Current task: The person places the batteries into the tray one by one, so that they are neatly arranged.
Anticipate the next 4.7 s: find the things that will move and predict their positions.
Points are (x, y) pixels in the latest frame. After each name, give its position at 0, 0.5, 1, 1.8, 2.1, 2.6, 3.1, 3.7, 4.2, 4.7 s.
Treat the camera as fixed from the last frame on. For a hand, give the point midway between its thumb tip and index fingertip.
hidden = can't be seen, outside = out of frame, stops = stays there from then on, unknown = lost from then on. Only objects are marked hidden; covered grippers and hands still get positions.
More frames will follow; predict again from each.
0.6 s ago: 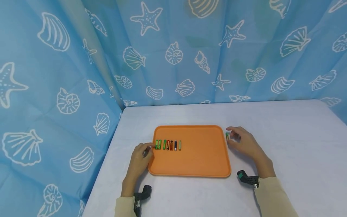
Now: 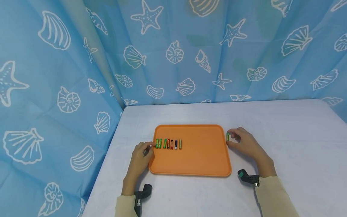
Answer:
green battery: (228, 137) (229, 135) (226, 133) (221, 133) (219, 133) (216, 134) (213, 137) (211, 137) (207, 140) (204, 142)
right hand: (228, 137) (228, 135) (226, 134) (221, 133) (220, 134) (217, 135) (214, 137) (211, 139) (208, 140) (205, 143)

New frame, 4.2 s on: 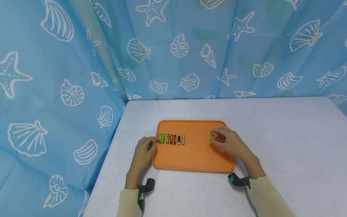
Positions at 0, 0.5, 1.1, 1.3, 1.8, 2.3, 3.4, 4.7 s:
green battery: (211, 136) (207, 139) (205, 140) (204, 141) (203, 142) (202, 143) (195, 143) (187, 142)
right hand: (212, 137) (208, 139) (206, 142) (205, 142) (204, 144) (203, 144) (197, 143) (190, 141)

